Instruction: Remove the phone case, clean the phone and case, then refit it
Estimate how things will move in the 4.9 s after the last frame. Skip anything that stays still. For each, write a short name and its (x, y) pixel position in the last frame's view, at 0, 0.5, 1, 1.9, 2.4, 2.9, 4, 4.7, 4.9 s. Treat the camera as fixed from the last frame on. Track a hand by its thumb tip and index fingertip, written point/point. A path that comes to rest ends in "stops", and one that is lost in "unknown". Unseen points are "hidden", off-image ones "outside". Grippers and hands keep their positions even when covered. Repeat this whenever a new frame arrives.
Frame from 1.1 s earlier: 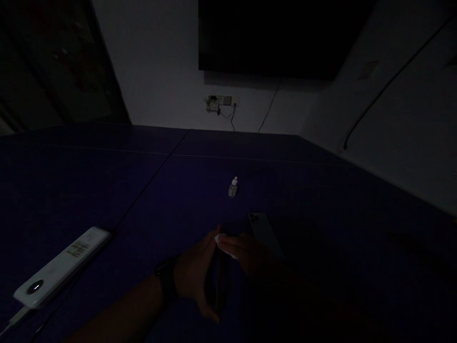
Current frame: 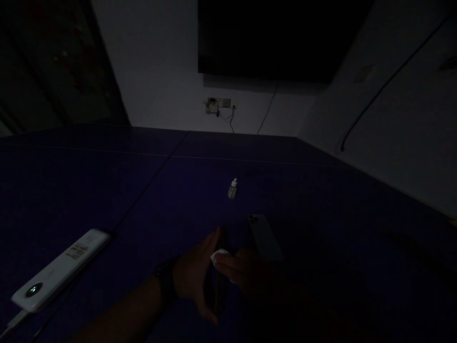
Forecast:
white tissue: (220, 259) (223, 248) (224, 237) (224, 229) (225, 236) (223, 244) (220, 258) (221, 251) (217, 281)
right hand: (229, 270)/(213, 259) (232, 261)/(215, 250) (232, 248)/(214, 240) (232, 237)/(217, 229) (233, 248)/(216, 239) (231, 255)/(215, 246) (228, 269)/(211, 259) (229, 270)/(213, 258) (218, 305)/(204, 292)

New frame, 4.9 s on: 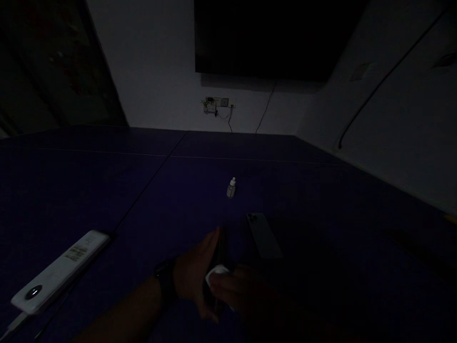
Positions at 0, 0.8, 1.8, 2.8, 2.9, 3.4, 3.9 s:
patterned phone case: (218, 267) (218, 266) hidden (226, 276) (228, 274) (221, 256) hidden
white tissue: (217, 279) (216, 280) (216, 282) (225, 263) (227, 251) (231, 239) (223, 239)
right hand: (219, 303)/(205, 291) (218, 301)/(206, 287) (217, 310)/(204, 297) (231, 284)/(215, 276) (237, 267)/(219, 259) (233, 235)/(218, 228) (234, 257)/(214, 244)

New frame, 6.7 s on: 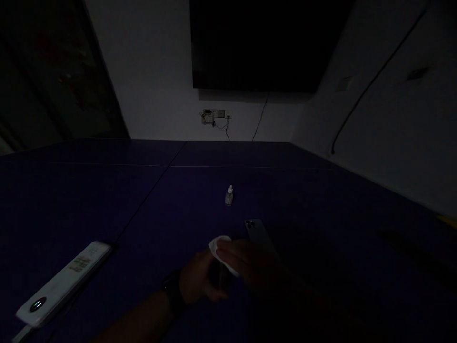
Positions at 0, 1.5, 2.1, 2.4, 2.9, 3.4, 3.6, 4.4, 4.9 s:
patterned phone case: (221, 270) (216, 268) (219, 263) (218, 262) (209, 265) (217, 262) (214, 266) (216, 264) (217, 263)
white tissue: (221, 251) (231, 255) (236, 250) (233, 252) (210, 252) (233, 254) (215, 252) (206, 258) (239, 270)
left hand: (230, 307)/(230, 251) (215, 298)/(213, 246) (210, 289)/(212, 246) (206, 291)/(206, 249) (202, 291)/(204, 245) stops
right hand: (234, 273)/(214, 256) (240, 262)/(222, 255) (245, 258)/(227, 252) (244, 264)/(225, 255) (220, 274)/(198, 262) (246, 266)/(225, 257) (223, 273)/(204, 259) (218, 279)/(196, 265) (237, 281)/(220, 289)

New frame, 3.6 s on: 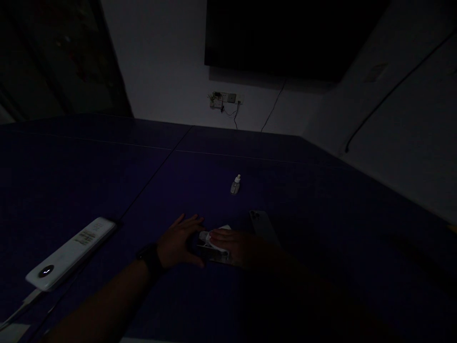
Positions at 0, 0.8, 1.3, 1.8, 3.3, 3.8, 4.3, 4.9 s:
white tissue: (218, 238) (210, 243) (240, 257) (208, 251) (216, 253) (248, 261) (234, 240) (213, 234)
right hand: (225, 258)/(208, 243) (221, 264)/(200, 249) (237, 266)/(220, 272) (215, 275)/(191, 259) (225, 278)/(202, 260) (257, 279)/(235, 268) (242, 258)/(220, 242) (217, 256)/(200, 240)

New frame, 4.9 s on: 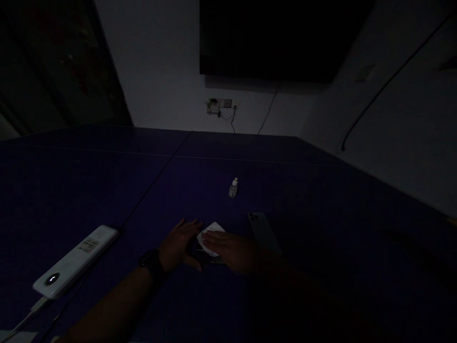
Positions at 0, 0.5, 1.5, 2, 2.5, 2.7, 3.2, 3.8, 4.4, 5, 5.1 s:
patterned phone case: (214, 256) (217, 251) (205, 222) stops
white tissue: (212, 238) (233, 240) (319, 210) (308, 207) (299, 207) (299, 208) (298, 209) (298, 210) (298, 210) (282, 213) (271, 218)
blue smartphone: (264, 233) (264, 233) (264, 233) (264, 234) (264, 230) (260, 227) (248, 223) (260, 236) stops
left hand: (204, 272)/(205, 233) (201, 274)/(205, 234) (221, 240)/(192, 234) (274, 260)/(257, 221) (272, 234)/(252, 209) (271, 228)/(251, 210) (257, 221)/(258, 223) (267, 249)/(252, 221) (259, 269)/(256, 223) (269, 271)/(254, 218) (268, 272)/(253, 216)
right hand: (217, 259)/(200, 245) (243, 255)/(226, 246) (318, 223)/(317, 211) (306, 205)/(307, 206) (298, 209)/(296, 206) (298, 209)/(296, 208) (297, 209)/(296, 207) (297, 209)/(296, 209) (296, 209)/(296, 210) (286, 215)/(276, 211) (277, 223)/(265, 218)

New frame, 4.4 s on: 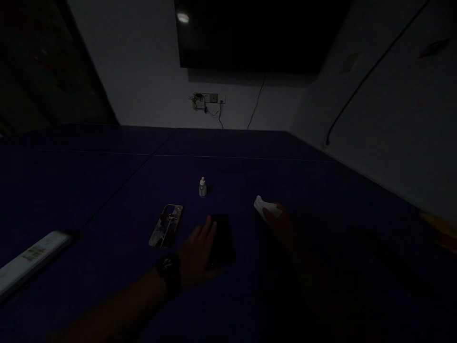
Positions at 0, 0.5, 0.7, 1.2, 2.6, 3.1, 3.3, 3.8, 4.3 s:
white tissue: (266, 209) (249, 212) (238, 217) (231, 222) (226, 220) (228, 222) (229, 218) (227, 217) (225, 222)
left hand: (217, 270)/(218, 223) (223, 274)/(219, 217) (222, 274)/(218, 216) stops
right hand: (263, 208)/(265, 208) (251, 214)/(245, 210) (242, 223)/(234, 217) (236, 234)/(223, 222) (231, 234)/(217, 222) (235, 236)/(220, 226) (233, 234)/(220, 220) (232, 234)/(218, 220) (232, 239)/(216, 227)

